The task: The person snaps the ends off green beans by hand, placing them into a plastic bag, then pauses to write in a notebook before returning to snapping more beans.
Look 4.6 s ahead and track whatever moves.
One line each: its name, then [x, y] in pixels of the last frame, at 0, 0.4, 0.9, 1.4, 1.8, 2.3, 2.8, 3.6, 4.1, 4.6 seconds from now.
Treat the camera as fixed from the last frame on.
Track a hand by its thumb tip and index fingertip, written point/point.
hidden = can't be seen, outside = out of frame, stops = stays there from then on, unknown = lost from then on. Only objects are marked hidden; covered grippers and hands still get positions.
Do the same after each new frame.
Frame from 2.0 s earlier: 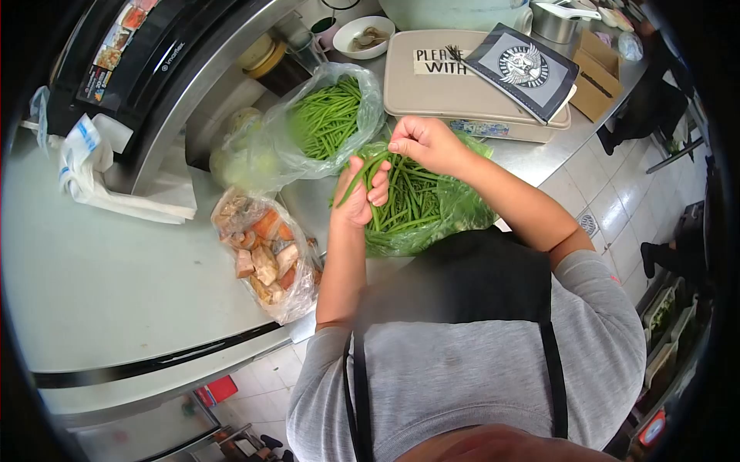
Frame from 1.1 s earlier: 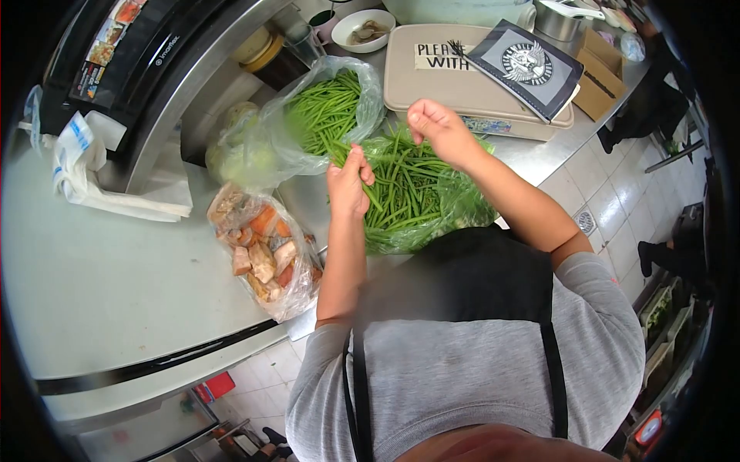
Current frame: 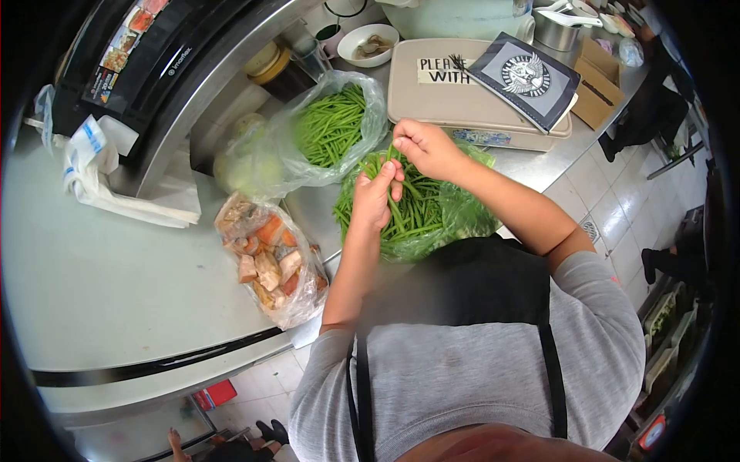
bunch of green beans: [383, 185] [364, 185] [370, 196] [374, 173] [362, 178] [375, 185] [363, 183] [367, 179] [360, 182] [370, 183]
left hand: [389, 161]/[396, 163] [348, 156]/[357, 157] [368, 169]/[369, 173] [391, 166]/[387, 168] [364, 151]/[364, 152] [363, 149]/[368, 150] [346, 155]/[350, 162] [354, 151]/[352, 153] [344, 158]/[343, 158] [373, 161]/[375, 166]
right hand: [394, 142]/[399, 140] [411, 183]/[412, 179] [404, 152]/[404, 149] [408, 143]/[409, 144] [398, 132]/[397, 141] [398, 152]/[404, 158] [431, 164]/[437, 157] [406, 165]/[411, 164] [403, 170]/[410, 171] [416, 124]/[416, 138]

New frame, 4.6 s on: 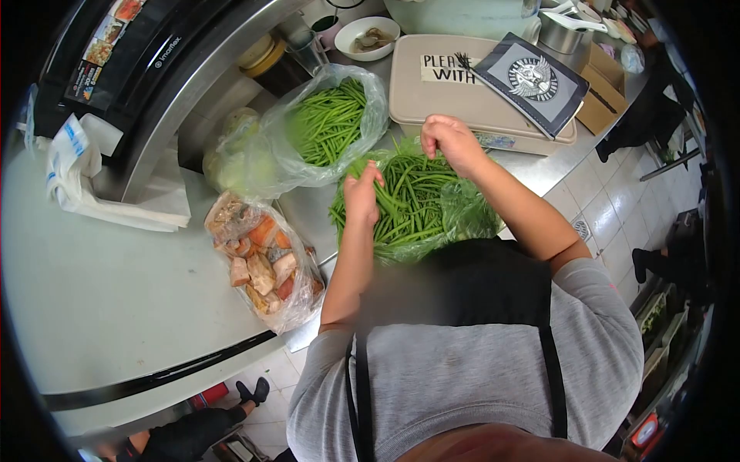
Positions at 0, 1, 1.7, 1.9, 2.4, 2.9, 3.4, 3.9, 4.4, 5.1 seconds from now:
bunch of green beans: [370, 185] [369, 185] [357, 185] [361, 177] [382, 175] [370, 187] [379, 179] hidden hidden hidden
left hand: [374, 162]/[376, 167] [366, 157]/[367, 151] [369, 174]/[367, 164] [367, 163]/[363, 159] [400, 180]/[392, 174] [367, 160]/[366, 159] [385, 148]/[383, 142] [324, 93]/[311, 85] [329, 84]/[310, 74] [410, 151]/[397, 159]
right hand: [424, 126]/[424, 141] [402, 179]/[403, 193] [406, 137]/[415, 144] [400, 176]/[416, 168] [408, 168]/[411, 163] [415, 150]/[415, 159] [407, 196]/[410, 192] [425, 187]/[421, 183] [436, 180]/[434, 169] [432, 199]/[423, 177]

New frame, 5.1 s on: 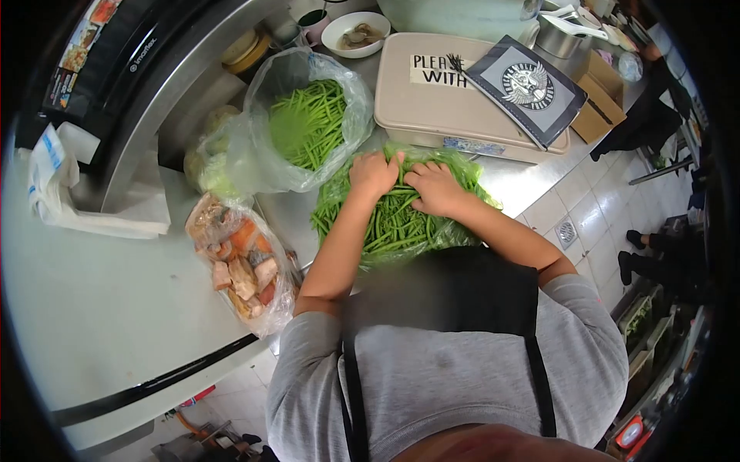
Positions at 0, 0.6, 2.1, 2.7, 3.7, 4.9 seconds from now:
left hand: [395, 155]/[381, 163] [416, 211]/[411, 186] [364, 130]/[362, 130] [424, 230]/[426, 212] [376, 197]/[371, 189] [374, 161]/[383, 166]
right hand: [416, 207]/[408, 183] [458, 195]/[471, 156] [497, 223]/[498, 222] [456, 210]/[449, 180] [441, 187]/[440, 164] [421, 203]/[412, 192]

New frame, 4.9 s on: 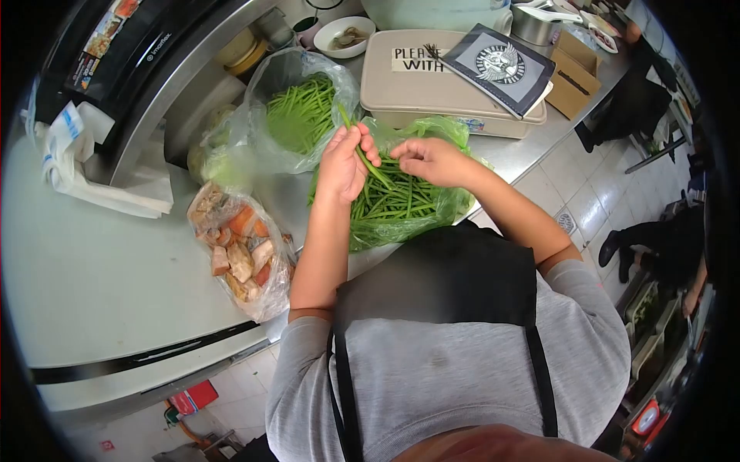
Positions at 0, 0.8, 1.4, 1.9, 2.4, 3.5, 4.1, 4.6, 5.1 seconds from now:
bunch of green beans: [363, 155] [357, 154] [356, 167] [380, 161] [353, 154] [369, 150] [336, 165] [342, 164] [342, 170]
left hand: [355, 127]/[363, 131] [338, 129]/[346, 132] [364, 144]/[366, 153] [389, 153]/[394, 157] [351, 124]/[358, 125] [374, 143]/[379, 146] [309, 131]/[318, 136] [306, 137]/[318, 138] [310, 137]/[322, 141]
right hand: [402, 166]/[394, 159] [401, 139]/[396, 141] [418, 173]/[411, 173] [399, 154]/[405, 151] [392, 163]/[401, 167] [375, 144]/[384, 157] [372, 184]/[380, 180] [360, 166]/[366, 174] [367, 152]/[370, 163]

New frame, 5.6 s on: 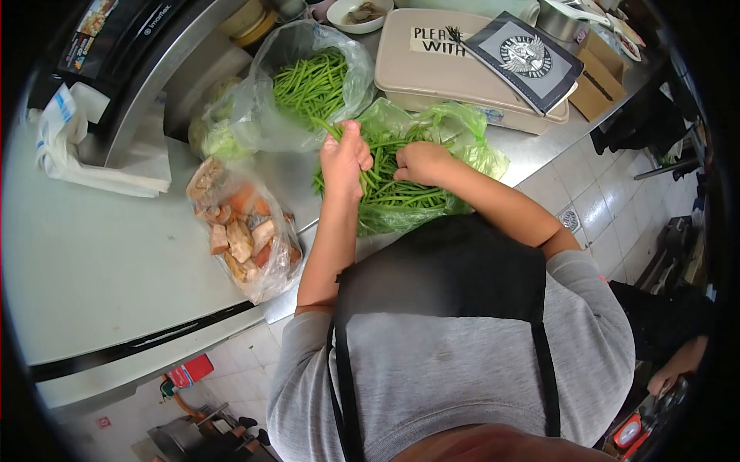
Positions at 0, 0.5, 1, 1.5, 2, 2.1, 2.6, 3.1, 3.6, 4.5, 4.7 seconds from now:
bunch of green beans: [345, 146] [383, 144] [383, 142] [386, 150] [357, 153] [357, 152] [347, 138] [332, 144] [365, 156] [386, 141] [365, 136]
left hand: [352, 122]/[355, 128] [402, 144]/[403, 142] [399, 146]/[396, 146] [394, 158]/[388, 163] [347, 118]/[359, 122] [342, 117]/[353, 120] [337, 113]/[349, 115] [342, 126]/[346, 132] [369, 128]/[375, 117] [402, 128]/[408, 137] [371, 115]/[381, 121]
right hand: [396, 177]/[410, 168] [401, 129]/[404, 131] [408, 122]/[411, 124] [411, 133]/[412, 130] [397, 146]/[402, 158] [396, 153]/[402, 161] [396, 152]/[408, 157] [427, 169]/[422, 162] [415, 141]/[412, 144] [406, 109]/[405, 119] [422, 99]/[420, 116]

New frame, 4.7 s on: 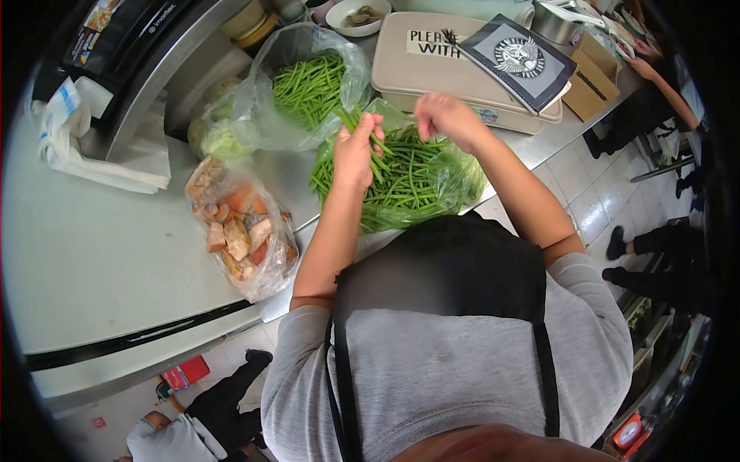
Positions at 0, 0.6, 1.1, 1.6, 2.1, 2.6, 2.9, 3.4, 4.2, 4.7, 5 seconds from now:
bunch of green beans: [361, 134] [357, 131] [362, 143] [362, 110] [363, 102] [337, 101] [346, 116] [344, 104] [364, 113] [351, 129] [347, 127]
left hand: [367, 113]/[377, 120] [368, 117]/[377, 122] [367, 119]/[373, 114] [375, 110]/[371, 109] [379, 90]/[382, 90] [342, 80]/[348, 80] [330, 83]/[336, 82] [364, 91]/[361, 89] [372, 119]/[367, 119] [345, 95]/[354, 97] [340, 91]/[345, 94]
right hand: [416, 98]/[415, 114] [390, 125]/[397, 127] [396, 120]/[397, 125] [390, 110]/[392, 99] [399, 80]/[401, 92] [395, 123]/[401, 134] [386, 133]/[388, 143] [387, 191]/[393, 183] [397, 106]/[402, 102] [397, 109]/[401, 121] [385, 127]/[390, 130]

